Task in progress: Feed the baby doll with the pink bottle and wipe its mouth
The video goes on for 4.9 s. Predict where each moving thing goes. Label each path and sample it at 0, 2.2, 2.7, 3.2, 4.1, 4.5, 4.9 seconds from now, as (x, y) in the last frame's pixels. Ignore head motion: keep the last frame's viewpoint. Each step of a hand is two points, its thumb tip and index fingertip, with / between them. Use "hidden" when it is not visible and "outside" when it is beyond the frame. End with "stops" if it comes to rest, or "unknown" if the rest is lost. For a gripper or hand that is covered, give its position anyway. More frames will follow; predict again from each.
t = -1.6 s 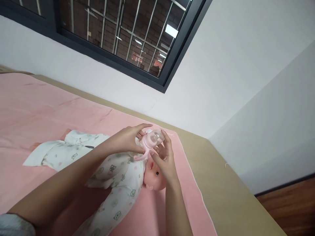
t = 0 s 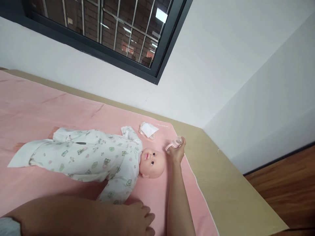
clear bottle cap: (180, 141) (177, 136) stops
right hand: (172, 147)/(181, 138) (170, 142)/(181, 138) (175, 154)/(178, 148) (173, 154)/(172, 150) (172, 154)/(177, 147) (172, 154)/(172, 149) (172, 154)/(173, 148)

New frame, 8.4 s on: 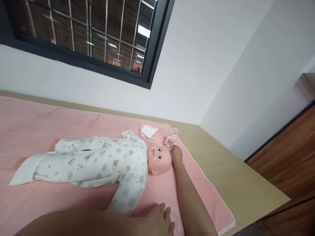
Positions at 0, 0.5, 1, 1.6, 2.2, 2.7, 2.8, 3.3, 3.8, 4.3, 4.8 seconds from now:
pink baby bottle: (171, 139) (171, 139) (171, 139) (171, 139) (171, 139) (180, 128) (180, 125) (146, 130) (138, 129) (137, 132) (137, 133)
clear bottle cap: (175, 132) (175, 132) (175, 132) (175, 132) (174, 132) (184, 123) (185, 119) (155, 122) (152, 125) (152, 128) (151, 130)
left hand: (167, 234)/(173, 221) (166, 231)/(172, 222) (166, 230)/(173, 223) (166, 229)/(173, 222) (170, 204)/(172, 190) unknown
right hand: (173, 149)/(173, 146) (173, 150)/(174, 145) (174, 151)/(175, 144) (179, 142)/(182, 135) (172, 134)/(177, 128) (181, 125)/(187, 118) (182, 122)/(189, 113) (151, 129)/(157, 109) (149, 127)/(153, 117) (148, 130)/(152, 121) (146, 133)/(150, 124)

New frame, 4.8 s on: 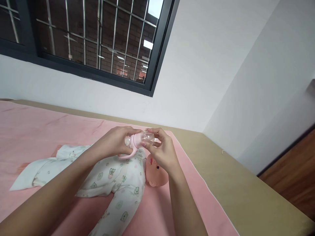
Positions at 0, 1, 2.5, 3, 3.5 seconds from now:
pink baby bottle: (134, 141) (133, 139) (118, 124) (116, 132) (115, 133)
clear bottle cap: (148, 138) (147, 137) (172, 151) stops
left hand: (135, 147)/(145, 137) (131, 147)/(144, 135) (125, 131)/(121, 121) (118, 136)/(118, 127) (113, 135)/(113, 122)
right hand: (141, 141)/(146, 132) (140, 141)/(145, 130) (171, 147)/(175, 145) (173, 146)/(174, 146) (175, 146)/(175, 147)

